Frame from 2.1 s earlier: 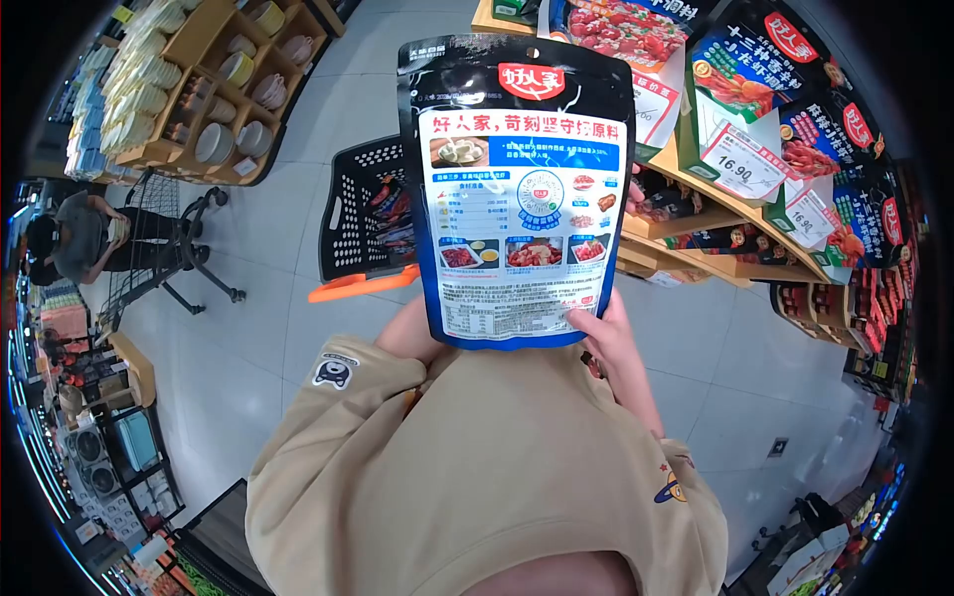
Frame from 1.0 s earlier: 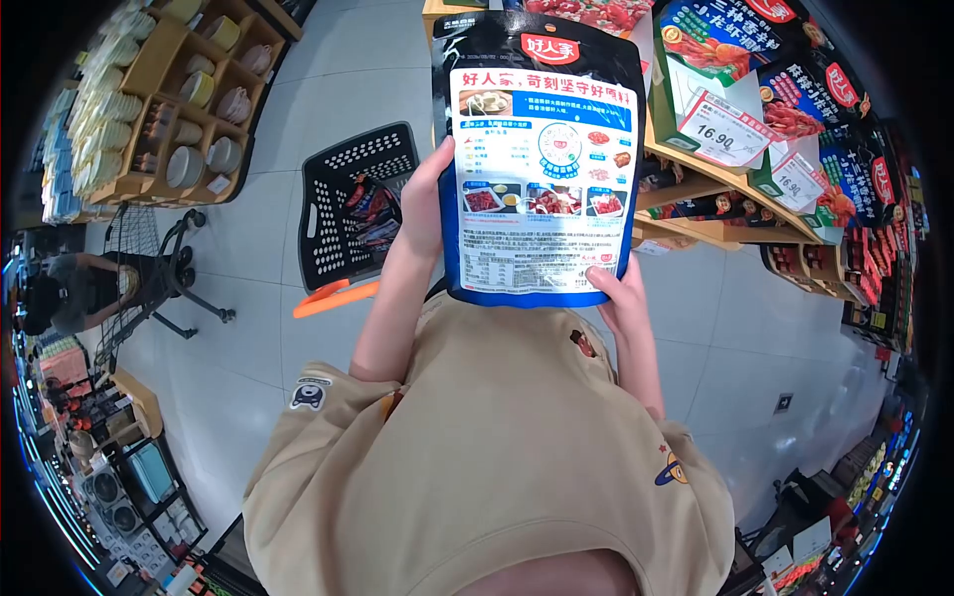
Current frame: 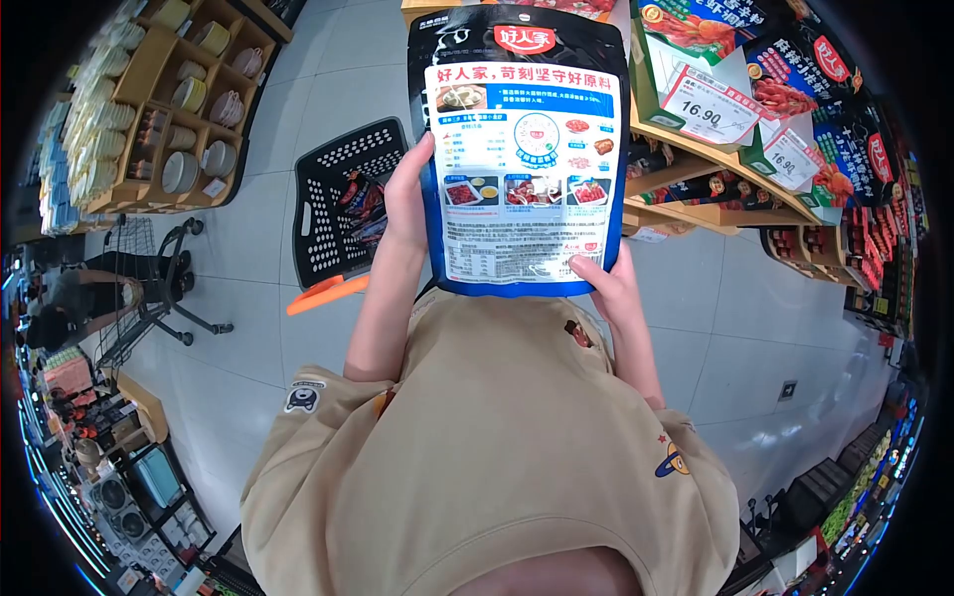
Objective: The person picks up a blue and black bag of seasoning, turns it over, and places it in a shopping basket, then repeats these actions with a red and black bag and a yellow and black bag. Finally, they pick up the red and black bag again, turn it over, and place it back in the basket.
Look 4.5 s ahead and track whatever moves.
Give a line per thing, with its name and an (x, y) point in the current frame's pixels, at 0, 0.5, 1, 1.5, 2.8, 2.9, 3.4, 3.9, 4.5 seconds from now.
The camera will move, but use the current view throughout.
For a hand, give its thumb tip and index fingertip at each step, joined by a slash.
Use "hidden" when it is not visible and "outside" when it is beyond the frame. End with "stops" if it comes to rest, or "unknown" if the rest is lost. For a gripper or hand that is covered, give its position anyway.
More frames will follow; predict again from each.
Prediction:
blue and black seasoning bag: (519, 152) (522, 157) (553, 172) (572, 181) (494, 219) (474, 226) (344, 201) (363, 179) (395, 187)
left hand: (422, 136)/(464, 127) (442, 146)/(486, 133) (518, 169)/(554, 156) (569, 184)/(601, 175) (421, 195)/(380, 137) (380, 200)/(341, 143) (269, 186)/(273, 183) (314, 156)/(319, 157) (363, 160)/(369, 158)
right hand: (574, 259)/(570, 230) (588, 265)/(584, 239) (633, 289)/(627, 266) (657, 305)/(652, 282) (558, 295)/(551, 277) (530, 292)/(522, 275) (420, 225)/(424, 205) (538, 392)/(541, 389) (511, 445)/(514, 434)

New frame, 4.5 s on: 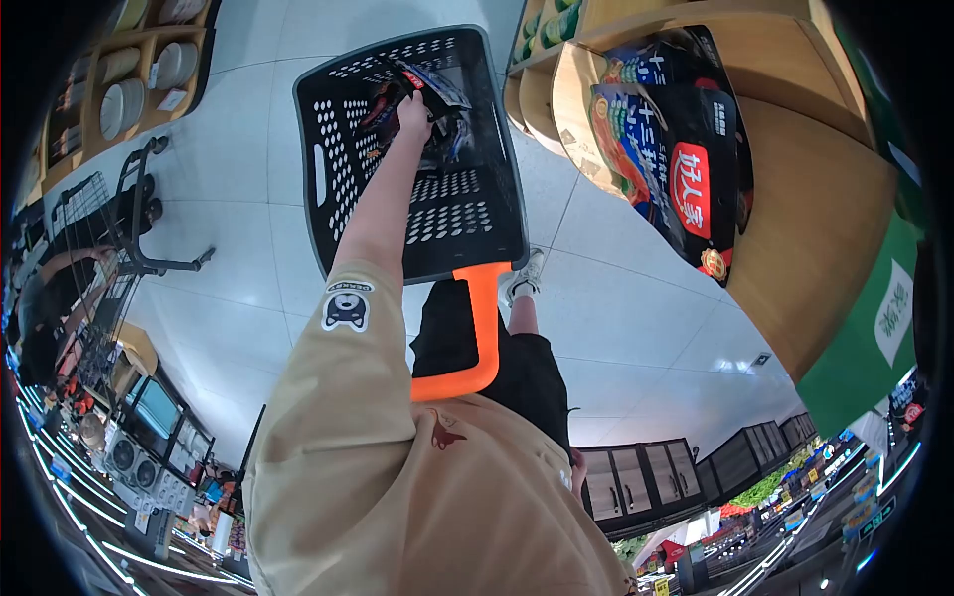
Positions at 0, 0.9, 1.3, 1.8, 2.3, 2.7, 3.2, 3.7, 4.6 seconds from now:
black shopping basket with orange handle: (417, 161) (417, 161) (417, 161) (426, 229) (438, 313) (431, 359) (428, 383) (463, 386) (587, 378)
blue and black seasoning bag: (432, 92) (440, 116) (440, 116) (440, 116) (440, 116) (440, 116) hidden hidden hidden
left hand: (417, 89)/(426, 87) (459, 173)/(457, 176) (468, 306)/(458, 290) (510, 389)/(466, 378) (506, 448)/(477, 429) (426, 468)/(414, 458) (384, 465)/(376, 458) (376, 445)/(373, 441) (530, 443)/(529, 435)
right hand: (568, 457)/(571, 447) (570, 442)/(567, 434) (581, 423)/(578, 415) (604, 392)/(600, 385) (539, 413)/(536, 402) (446, 468)/(459, 466) (398, 477)/(409, 473) (376, 469)/(380, 463) (508, 464)/(503, 459)

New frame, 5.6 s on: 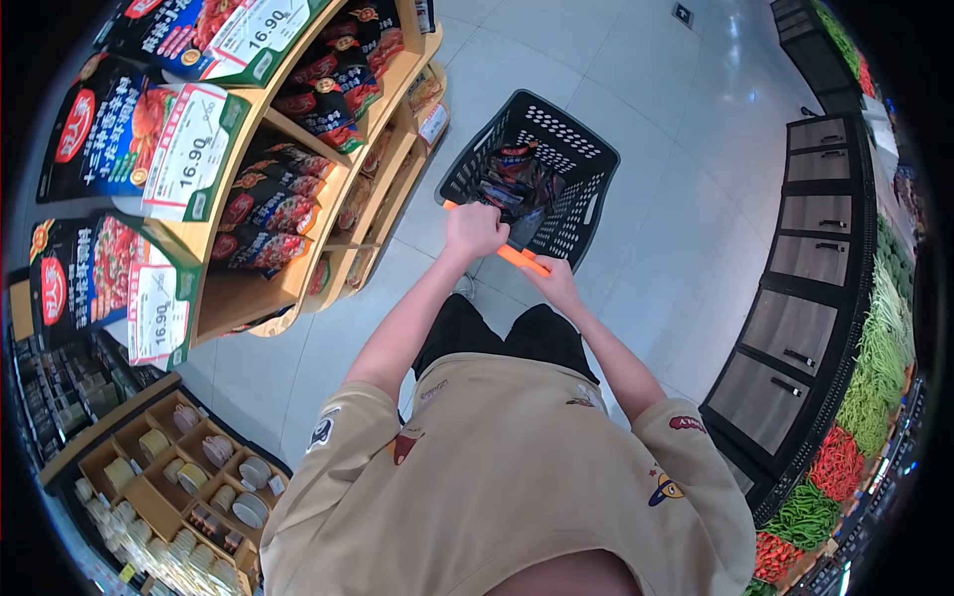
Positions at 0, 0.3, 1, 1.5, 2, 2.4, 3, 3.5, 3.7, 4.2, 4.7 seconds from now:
black shopping basket with orange handle: (531, 179) (552, 132) (611, 88) (595, 81) (555, 59) (542, 91) (558, 64) (562, 77) (559, 95) (529, 93) (529, 93)
red, blue and black spicy crayfish seasoning bag: hidden hidden hidden hidden hidden (510, 149) (519, 134) (522, 117) (515, 130) (467, 197) (321, 191)
left hand: (500, 225)/(491, 227) (532, 180)/(523, 184) (629, 147)/(620, 156) (664, 159)/(662, 167) (528, 146)/(523, 150) (519, 164)/(508, 165) (523, 146)/(517, 154) (540, 128)/(541, 145) (548, 135)/(558, 152) (502, 176)/(526, 189) (349, 155)/(378, 171)
right hand: (523, 270)/(533, 270) (575, 208)/(567, 225) (659, 146)/(657, 159) (683, 131)/(691, 123) (670, 120)/(670, 110) (670, 127)/(675, 120) (671, 125)/(674, 117) (677, 128)/(678, 111) (681, 126)/(686, 110) (612, 150)/(608, 117) (413, 181)/(381, 162)

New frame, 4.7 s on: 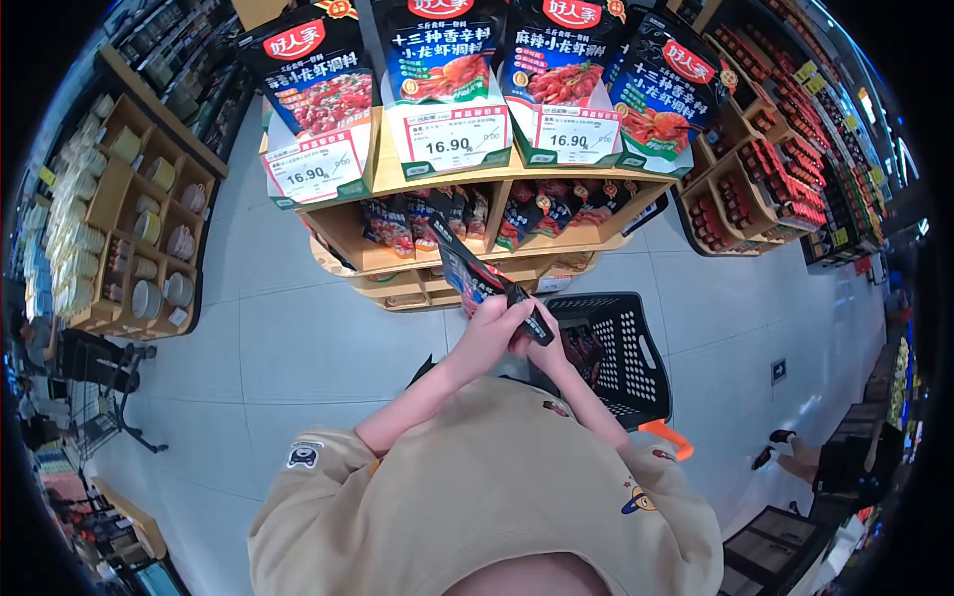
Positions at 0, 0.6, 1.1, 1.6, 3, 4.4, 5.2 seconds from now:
red, blue and black spicy crayfish seasoning bag: (484, 279) (553, 201) (538, 198) (548, 204) (530, 207) (564, 59) (565, 66)
left hand: (530, 302)/(530, 325) (459, 218)/(470, 211) (490, 221)/(499, 223) (485, 221)/(501, 225) (487, 247)/(494, 237) (518, 68)/(515, 71) (455, 330)/(454, 326)
right hand: (520, 327)/(520, 299) (583, 243)/(570, 250) (576, 229)/(566, 235) (585, 235)/(576, 235) (588, 231)/(578, 230) (614, 91)/(622, 103) (616, 264)/(619, 251)

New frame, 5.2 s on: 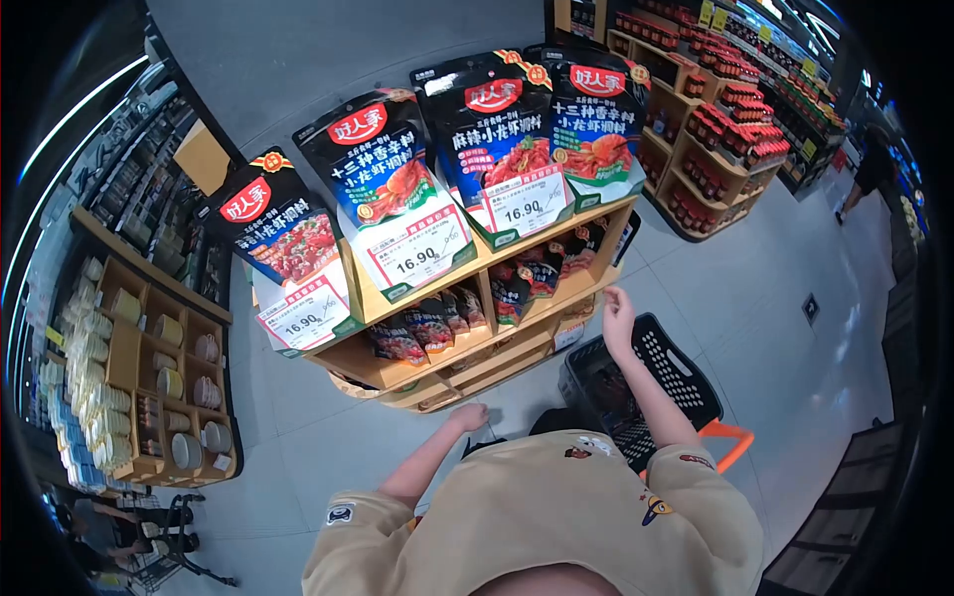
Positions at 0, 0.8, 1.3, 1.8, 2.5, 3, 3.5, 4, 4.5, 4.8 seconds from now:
black shopping basket with orange handle: (647, 387) (647, 387) (685, 371) (658, 389) (653, 406) (659, 402) (654, 426) stops
spicy crayfish seasoning bag with gold seal: hidden hidden hidden (603, 394) (607, 401) (627, 397) (571, 425) (545, 403) (547, 381) (576, 353)
left hand: (486, 417)/(485, 413) (454, 496)/(456, 497) (525, 440)/(527, 443) (597, 409)/(595, 410) (609, 405)/(602, 412) (623, 413)/(619, 421) (534, 425)/(559, 407) (474, 369)/(496, 354) (437, 379)/(485, 351) (510, 419)/(481, 389)
right hand: (610, 304)/(608, 291) (645, 473)/(651, 463) (648, 470)/(657, 460) (616, 464)/(621, 460) (614, 469)/(620, 462) (617, 467)/(621, 465) (603, 416)/(596, 405) (656, 395)/(591, 386) (614, 430)/(598, 392) (604, 430)/(615, 391)

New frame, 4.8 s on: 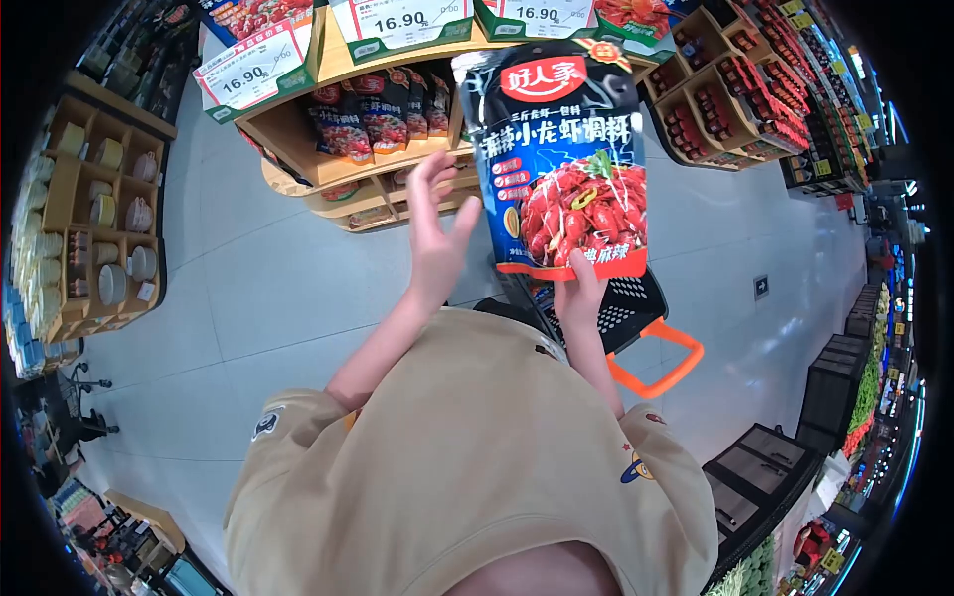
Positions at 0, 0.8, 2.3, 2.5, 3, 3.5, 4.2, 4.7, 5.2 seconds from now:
spicy crayfish seasoning bag with gold seal: (559, 161) (430, 154) (520, 178) (523, 174) (530, 89) outside outside outside outside
left hand: (470, 194)/(440, 154) (373, 205)/(400, 175) (450, 195)/(433, 155) (434, 181)/(412, 145) (446, 107)/(441, 114) outside outside outside (445, 175)/(449, 169)
right hand: (575, 254)/(594, 217) (502, 277)/(514, 232) (510, 261)/(526, 222) (536, 264)/(539, 223) (570, 138)/(559, 128) outside outside outside (628, 133)/(622, 127)

